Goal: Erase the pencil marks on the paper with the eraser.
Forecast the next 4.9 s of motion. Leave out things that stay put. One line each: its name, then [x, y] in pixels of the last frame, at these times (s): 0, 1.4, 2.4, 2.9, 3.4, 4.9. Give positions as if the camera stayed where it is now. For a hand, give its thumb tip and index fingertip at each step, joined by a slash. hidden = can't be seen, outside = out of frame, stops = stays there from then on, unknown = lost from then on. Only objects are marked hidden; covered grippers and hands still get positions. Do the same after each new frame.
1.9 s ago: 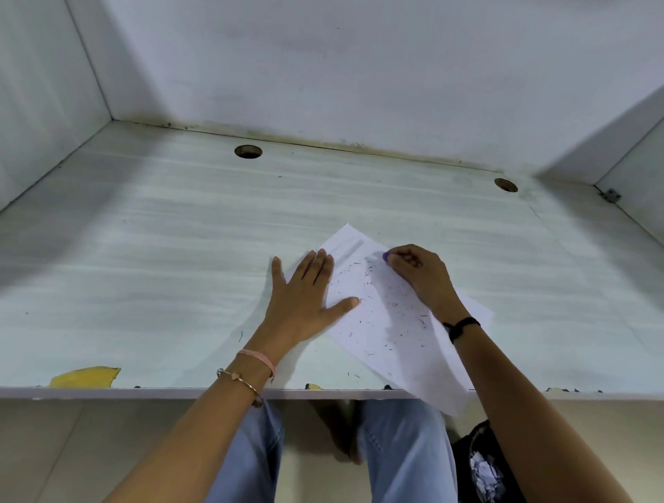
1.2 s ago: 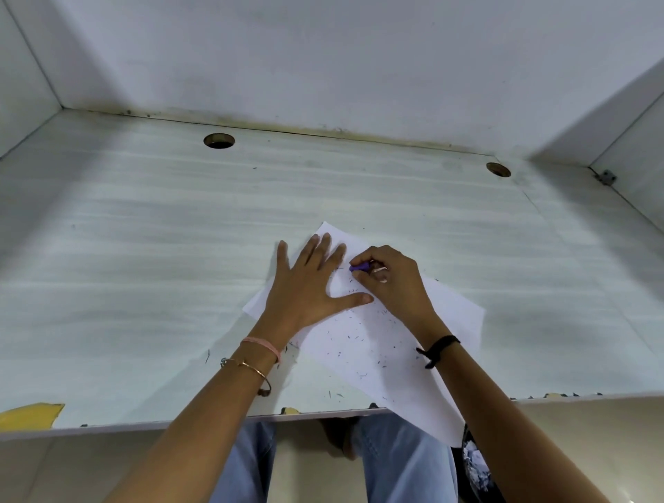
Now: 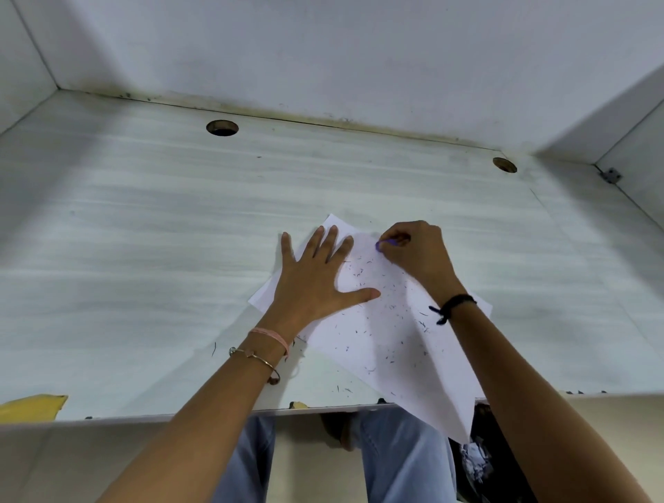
small purple eraser: [384, 244] [389, 240] [368, 255] [347, 277] [324, 288] [302, 307]
left hand: [375, 288]/[350, 231] [375, 289]/[350, 231] [375, 289]/[350, 232] [321, 246]/[338, 238] [326, 323]/[290, 257] [328, 326]/[290, 255]
right hand: [384, 245]/[381, 245] [389, 242]/[387, 243] [365, 258]/[364, 259] [345, 278]/[344, 279] [324, 293]/[319, 286] [298, 317]/[296, 315]

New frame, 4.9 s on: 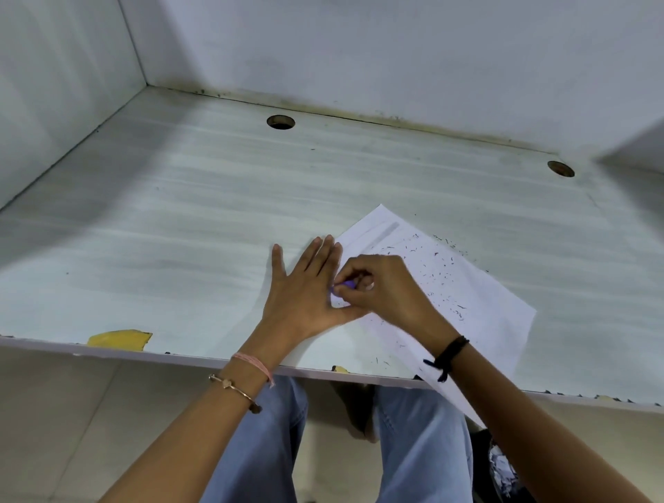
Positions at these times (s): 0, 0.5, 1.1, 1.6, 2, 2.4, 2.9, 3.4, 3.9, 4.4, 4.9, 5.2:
small purple eraser: [348, 284] [359, 270] [337, 297] [348, 306] [352, 271] [385, 249] [389, 249] [371, 259] [382, 248] [386, 244] [394, 242] [388, 244]
left hand: [371, 302]/[338, 237] [373, 304]/[338, 238] [376, 314]/[336, 237] [377, 314]/[335, 236] [376, 312]/[334, 236] [376, 311]/[334, 236] [392, 279]/[362, 227] stops
right hand: [343, 293]/[342, 291] [355, 274]/[355, 271] [339, 297]/[341, 294] [351, 304]/[350, 300] [353, 273]/[355, 272] [386, 250]/[387, 251] [388, 252]/[387, 250] [372, 264]/[368, 263] [381, 255]/[377, 254] [386, 248]/[383, 249] [395, 244]/[391, 246] [387, 248]/[385, 249]

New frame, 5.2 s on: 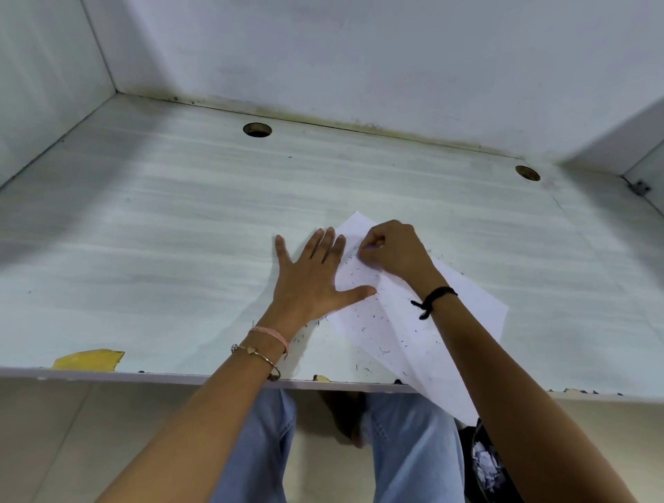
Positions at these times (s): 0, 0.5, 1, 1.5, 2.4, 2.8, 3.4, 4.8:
small purple eraser: [366, 250] [379, 246] [360, 256] [400, 232] [396, 236] [397, 235] [398, 239] [407, 235]
left hand: [372, 284]/[342, 230] [372, 285]/[341, 230] [373, 285]/[342, 229] [373, 269]/[342, 232] [393, 274]/[364, 223] stops
right hand: [366, 254]/[363, 255] [384, 246]/[380, 247] [359, 262]/[356, 266] [402, 232]/[400, 235] [386, 241]/[384, 242] [402, 234]/[399, 235] [399, 241]/[399, 241] [411, 237]/[407, 237]

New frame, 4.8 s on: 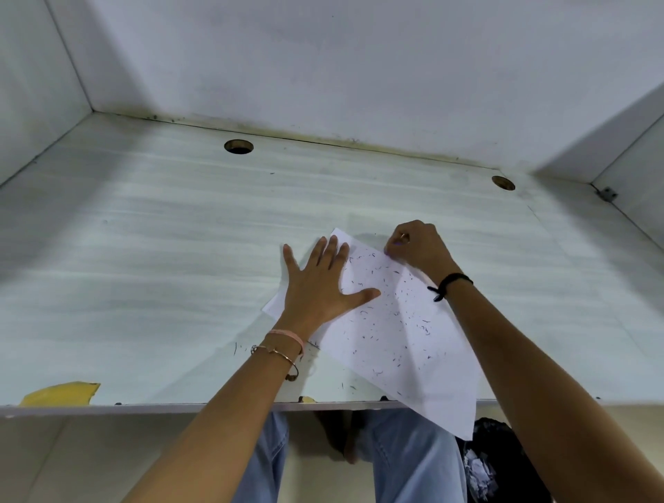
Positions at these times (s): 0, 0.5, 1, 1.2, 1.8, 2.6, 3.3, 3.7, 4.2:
small purple eraser: [389, 249] [357, 252] [343, 267] [350, 263] [313, 298] [323, 281] [315, 291] [315, 301] [337, 270]
left hand: [376, 287]/[345, 238] [376, 287]/[337, 234] [326, 254]/[319, 225] [300, 271]/[308, 250] [330, 317]/[295, 257] stops
right hand: [393, 250]/[389, 251] [352, 259]/[353, 262] [347, 266]/[345, 268] [351, 263]/[349, 266] [307, 305]/[304, 307] [314, 288]/[315, 287] [311, 297]/[310, 299] [309, 309]/[308, 309] [328, 276]/[326, 276]

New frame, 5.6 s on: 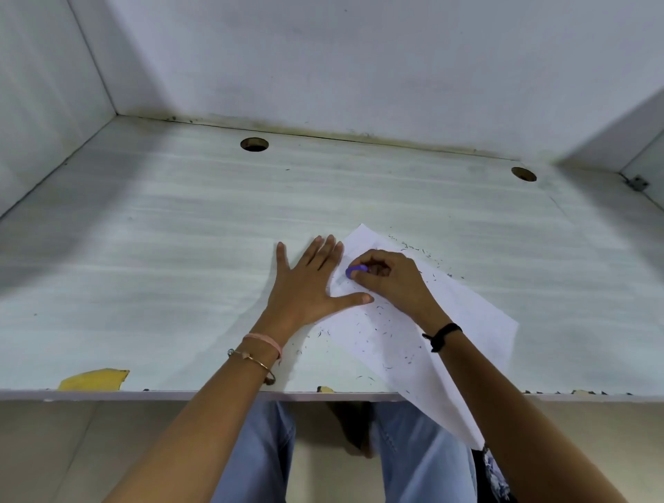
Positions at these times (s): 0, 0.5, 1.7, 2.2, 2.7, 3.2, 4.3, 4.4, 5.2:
small purple eraser: [356, 271] [367, 257] [363, 262] [359, 258] [386, 240] [391, 244] [391, 238] [368, 253] [389, 238]
left hand: [369, 295]/[340, 238] [369, 294]/[344, 239] [369, 293]/[343, 239] [369, 293]/[343, 238] [374, 277]/[344, 245] [385, 280]/[362, 230] stops
right hand: [355, 275]/[353, 272] [365, 261]/[364, 260] [362, 267]/[360, 268] [357, 262]/[357, 264] [388, 242]/[386, 243] [385, 248]/[384, 247] [388, 243]/[385, 245] [366, 259]/[364, 260] [381, 242]/[380, 245]

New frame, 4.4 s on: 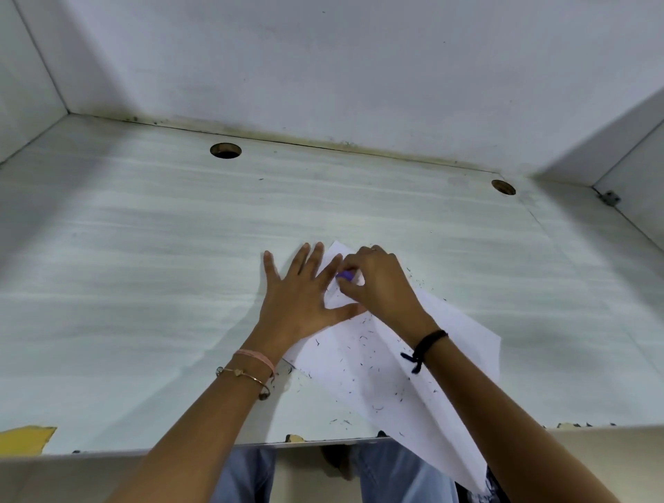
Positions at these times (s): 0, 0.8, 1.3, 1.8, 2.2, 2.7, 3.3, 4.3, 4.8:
small purple eraser: [345, 275] [368, 257] [367, 257] [339, 279] [291, 321] [296, 322] [308, 305] [314, 293] [312, 300]
left hand: [363, 305]/[340, 248] [362, 304]/[339, 249] [358, 292]/[336, 250] [303, 309]/[294, 274] [314, 346]/[288, 276] stops
right hand: [343, 281]/[342, 282] [359, 262]/[359, 265] [363, 258]/[363, 260] [335, 280]/[335, 281] [285, 329]/[284, 327] [290, 329]/[286, 324] [295, 311]/[298, 310] [306, 297]/[309, 299] [300, 308]/[303, 308]

